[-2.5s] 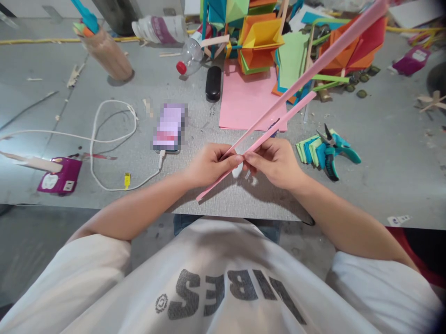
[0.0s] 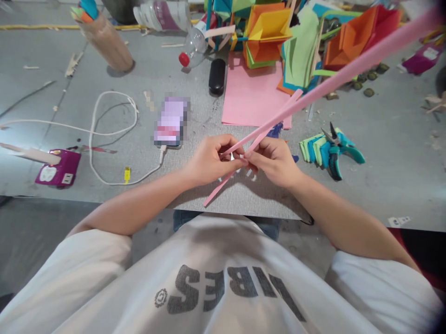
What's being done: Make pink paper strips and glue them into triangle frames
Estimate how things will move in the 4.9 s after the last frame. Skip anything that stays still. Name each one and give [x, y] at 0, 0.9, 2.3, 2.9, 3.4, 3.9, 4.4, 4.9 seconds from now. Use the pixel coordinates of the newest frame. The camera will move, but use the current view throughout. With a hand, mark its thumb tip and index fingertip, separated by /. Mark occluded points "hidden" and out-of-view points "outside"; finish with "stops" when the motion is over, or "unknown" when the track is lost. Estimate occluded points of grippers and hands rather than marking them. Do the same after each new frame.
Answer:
creased pink paper strip: [255, 146] [249, 147] [221, 147] [220, 141] [203, 131] [210, 139] [210, 132] [220, 114]
straight pink paper strip: [321, 91] [266, 74] [225, 110] [233, 117] [215, 100] [215, 106] [217, 103] [217, 95]
blue hot glue gun: [277, 135] [277, 135] [283, 143] [407, 155] [403, 156] stops
left hand: [249, 165]/[241, 158] [236, 158]/[230, 161] [227, 128]/[229, 135] [226, 135]/[217, 144] [209, 123]/[204, 131] [210, 135]/[210, 130] [211, 128]/[211, 128] [210, 125]/[212, 127]
right hand: [240, 152]/[247, 159] [238, 153]/[248, 162] [292, 156]/[289, 147] [400, 167]/[410, 165] [397, 154]/[411, 150] [260, 145]/[258, 135] [229, 118]/[231, 114] [253, 63]/[254, 70]

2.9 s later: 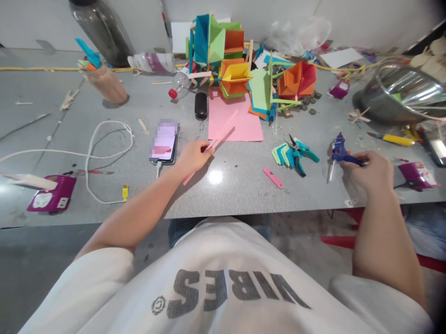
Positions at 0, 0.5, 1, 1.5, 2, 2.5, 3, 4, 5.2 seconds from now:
creased pink paper strip: [208, 155] [194, 147] [199, 154] [199, 148] [206, 133] [207, 147] [217, 149] [226, 144] [228, 170]
straight pink paper strip: [217, 135] [202, 123] [202, 128] [203, 125] [203, 119] [214, 113] hidden hidden [194, 150]
left hand: [213, 149]/[207, 157] [198, 141]/[194, 148] [200, 150]/[200, 146] [200, 145]/[199, 145] [198, 142]/[200, 144] [207, 134]/[215, 143] [218, 141]/[218, 135] [199, 127]/[210, 137] [224, 149]/[219, 163]
right hand: [345, 162]/[350, 160] [339, 153]/[347, 149] [241, 155]/[238, 148] [214, 136]/[215, 133] [228, 97]/[229, 101] [227, 128]/[234, 136] [249, 122]/[252, 130] [248, 124]/[238, 139] [239, 153]/[238, 171]

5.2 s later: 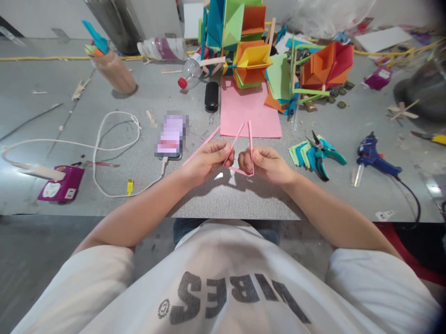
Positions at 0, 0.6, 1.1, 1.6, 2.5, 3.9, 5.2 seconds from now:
creased pink paper strip: [239, 171] [237, 172] [235, 169] [238, 174] [244, 169] [245, 158] [238, 171]
left hand: [237, 146]/[229, 162] [237, 145]/[232, 160] [234, 152]/[237, 135] [233, 148]/[233, 141] [232, 144]/[233, 143] [244, 177]/[252, 172] [245, 163]/[249, 163]
right hand: [254, 151]/[251, 172] [250, 158]/[248, 176] [246, 159]/[248, 175] [241, 161]/[248, 176] [249, 145]/[243, 160] [245, 151]/[240, 150] [245, 158]/[246, 159]

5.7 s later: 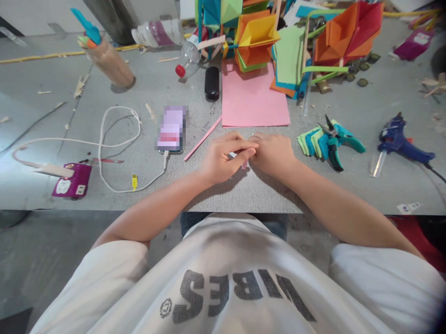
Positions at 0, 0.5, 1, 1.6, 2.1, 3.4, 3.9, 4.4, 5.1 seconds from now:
creased pink paper strip: [245, 163] [244, 160] [240, 164] [243, 162] [248, 173] [244, 161] [239, 154] [237, 157] [238, 192]
left hand: [257, 149]/[260, 149] [259, 145]/[256, 145] [253, 151]/[253, 154] [252, 151]/[250, 152] [247, 149]/[248, 146] [231, 149]/[232, 152] [226, 145]/[230, 147] [232, 146]/[235, 151] [240, 177]/[247, 179]
right hand: [250, 147]/[250, 150] [249, 146]/[248, 149] [241, 151]/[240, 154] [241, 155]/[242, 159] [240, 155]/[240, 157] unknown

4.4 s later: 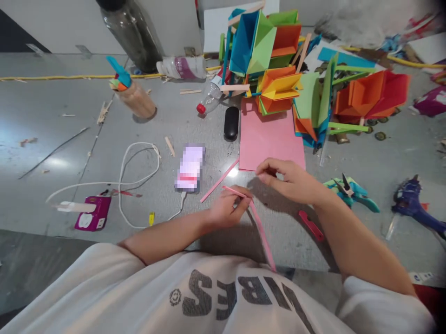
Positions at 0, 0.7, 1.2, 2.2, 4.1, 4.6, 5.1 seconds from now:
creased pink paper strip: [254, 210] [253, 249] [252, 241] [251, 217] [231, 230] [227, 228] [224, 229]
blue hot glue gun: [414, 203] [414, 203] [414, 203] [414, 203] outside [283, 198] [284, 203]
left hand: [249, 200]/[251, 201] [257, 236]/[262, 234] [253, 224]/[261, 225] [255, 204]/[262, 200] [250, 190]/[254, 192] stops
right hand: [258, 179]/[255, 180] [194, 174]/[195, 152] [194, 179]/[196, 155] [254, 227]/[251, 230] [443, 213]/[418, 201] [280, 220]/[280, 203] [281, 219]/[283, 211]

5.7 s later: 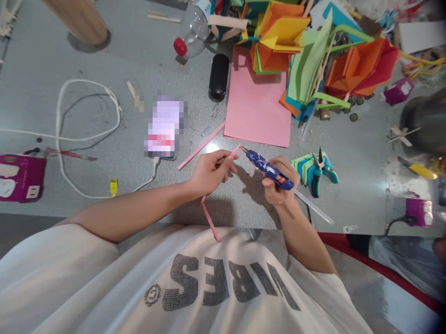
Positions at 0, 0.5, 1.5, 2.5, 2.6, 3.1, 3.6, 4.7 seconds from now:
creased pink paper strip: [204, 198] [205, 197] [210, 184] [211, 171] [215, 171] [226, 179] [228, 183] [242, 183]
blue hot glue gun: [268, 170] [270, 166] [348, 183] stops
left hand: [238, 155]/[237, 160] [238, 154]/[237, 159] [218, 142]/[223, 147] [203, 126]/[207, 131] [207, 131]/[210, 134] [224, 151]/[228, 152] [226, 159]/[229, 164] [236, 175]/[246, 172]
right hand: [264, 182]/[265, 180] [264, 181]/[267, 174] [339, 194]/[339, 188] [220, 188]/[212, 186] [223, 189]/[215, 188] [236, 181]/[230, 183] [239, 187]/[233, 189] [249, 188]/[242, 189]

